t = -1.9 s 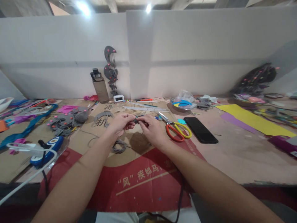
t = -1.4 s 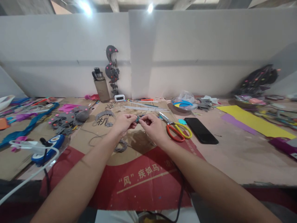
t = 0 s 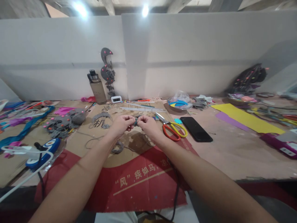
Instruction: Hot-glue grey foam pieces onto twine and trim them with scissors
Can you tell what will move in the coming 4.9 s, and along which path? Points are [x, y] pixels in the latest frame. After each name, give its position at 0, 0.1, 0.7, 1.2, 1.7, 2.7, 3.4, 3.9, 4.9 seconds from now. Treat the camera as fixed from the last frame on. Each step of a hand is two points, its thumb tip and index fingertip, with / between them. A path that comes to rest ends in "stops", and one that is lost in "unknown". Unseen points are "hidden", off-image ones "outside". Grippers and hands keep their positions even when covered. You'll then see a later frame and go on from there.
small grey and teal foam star: [136, 122] [136, 122] [118, 114] [119, 114] [121, 113] [122, 113] [122, 114] [121, 112] [139, 117]
blue hot glue gun: [150, 119] [150, 119] [150, 119] [148, 120] [147, 105] [135, 113] [135, 113] [144, 108] hidden
left hand: [137, 120]/[135, 122] [137, 120]/[135, 122] [117, 113]/[115, 114] [120, 112]/[117, 114] [122, 111]/[120, 113] [121, 111]/[120, 114] [121, 111]/[120, 114] [120, 111]/[119, 113] [138, 119]/[136, 118]
right hand: [138, 122]/[139, 123] [137, 122]/[139, 123] [138, 123]/[138, 126] [149, 121]/[153, 124] [147, 116]/[146, 108] [138, 122]/[136, 119] [138, 123]/[136, 119] [145, 116]/[145, 113] [142, 114]/[142, 118]

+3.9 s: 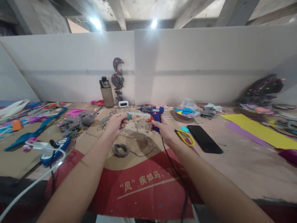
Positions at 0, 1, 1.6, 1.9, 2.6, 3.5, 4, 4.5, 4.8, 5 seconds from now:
small grey and teal foam star: [129, 116] [147, 122] [145, 130] [145, 127] [145, 121] [145, 121] [142, 123] [141, 122] [146, 126] [145, 129]
left hand: [129, 115]/[127, 116] [146, 124]/[144, 123] [146, 126]/[144, 127] [145, 124]/[142, 126] [146, 122]/[141, 121] [146, 123]/[144, 124] [144, 124]/[142, 127] [144, 126]/[144, 125] [146, 129]/[147, 129] [143, 128]/[147, 126]
right hand: [152, 121]/[153, 118] [150, 119]/[149, 123] [147, 126]/[145, 127] [147, 125]/[147, 127] [148, 121]/[147, 128] [147, 122]/[149, 129] [147, 123]/[145, 125] [146, 125]/[146, 125] [149, 127]/[149, 128] [149, 129]/[149, 129]

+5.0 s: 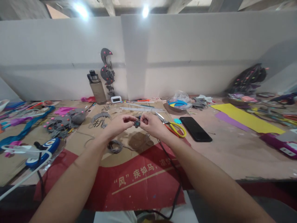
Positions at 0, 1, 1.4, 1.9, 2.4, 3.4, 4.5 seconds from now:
small grey and teal foam star: [137, 124] [132, 123] [137, 120] [137, 119] [138, 120] [135, 117] [138, 119]
left hand: [135, 124]/[139, 121] [133, 119]/[133, 121] [137, 121]/[137, 120] [137, 119]/[136, 119] [139, 118]/[138, 119] [136, 115]/[133, 117] [136, 118]/[137, 118]
right hand: [141, 124]/[141, 124] [137, 124]/[135, 125] [140, 118]/[139, 120] [140, 117]/[140, 122] [139, 117]/[140, 122] [138, 117]/[139, 121] [140, 118]/[141, 120]

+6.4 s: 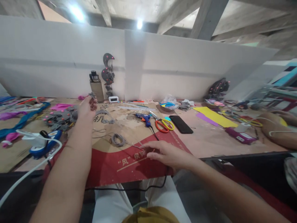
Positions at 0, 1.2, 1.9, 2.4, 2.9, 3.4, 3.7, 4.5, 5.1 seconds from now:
small grey and teal foam star: [92, 95] [95, 95] [113, 100] [122, 105] stops
blue hot glue gun: [144, 118] [144, 118] [140, 117] [145, 102] [140, 105] stops
left hand: [93, 97]/[92, 97] [93, 95]/[93, 94] [112, 100]/[111, 101] [122, 104]/[121, 107] stops
right hand: [147, 156]/[140, 155] [150, 155]/[153, 160] [142, 122]/[145, 122] [143, 111]/[143, 104] [139, 114]/[138, 109] stops

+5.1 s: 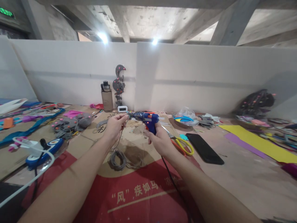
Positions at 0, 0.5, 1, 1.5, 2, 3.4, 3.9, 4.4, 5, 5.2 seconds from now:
small grey and teal foam star: [130, 115] [129, 114] [138, 119] [140, 122] [141, 124] [142, 133] stops
blue hot glue gun: [148, 119] [147, 130] [145, 131] [143, 132] stops
left hand: [130, 115]/[128, 117] [128, 115]/[128, 115] [135, 120]/[136, 119] [140, 122]/[138, 122] [141, 124]/[140, 124] [139, 128]/[141, 129] [128, 114]/[125, 121] [132, 124]/[135, 127] [143, 135]/[143, 135] [143, 134]/[141, 134]
right hand: [145, 129]/[145, 124] [149, 135]/[153, 134] [138, 123]/[144, 119] [143, 123]/[143, 126] [144, 124]/[144, 123] [144, 132]/[146, 134] [146, 132]/[147, 134] [145, 133]/[146, 134] [144, 134]/[143, 134] [144, 132]/[141, 129]

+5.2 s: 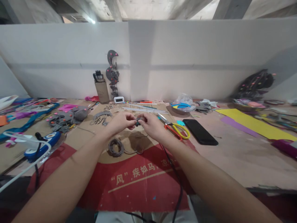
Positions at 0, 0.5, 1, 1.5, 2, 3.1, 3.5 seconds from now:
small grey and teal foam star: [137, 123] [138, 119] [131, 112] [104, 100] [117, 102] [124, 106] [124, 106]
blue hot glue gun: [137, 120] [137, 120] [137, 120] [142, 121] [145, 122] [141, 107] [142, 107]
left hand: [138, 122]/[137, 123] [140, 120]/[138, 119] [131, 114]/[129, 113] [104, 100]/[103, 101] [116, 102]/[115, 103] [124, 105]/[123, 108] [125, 106]/[123, 108]
right hand: [140, 121]/[137, 118] [141, 118]/[139, 120] [139, 120]/[138, 116] [136, 124]/[131, 126] [147, 126]/[150, 126] [141, 117]/[139, 110] [142, 116]/[140, 109]

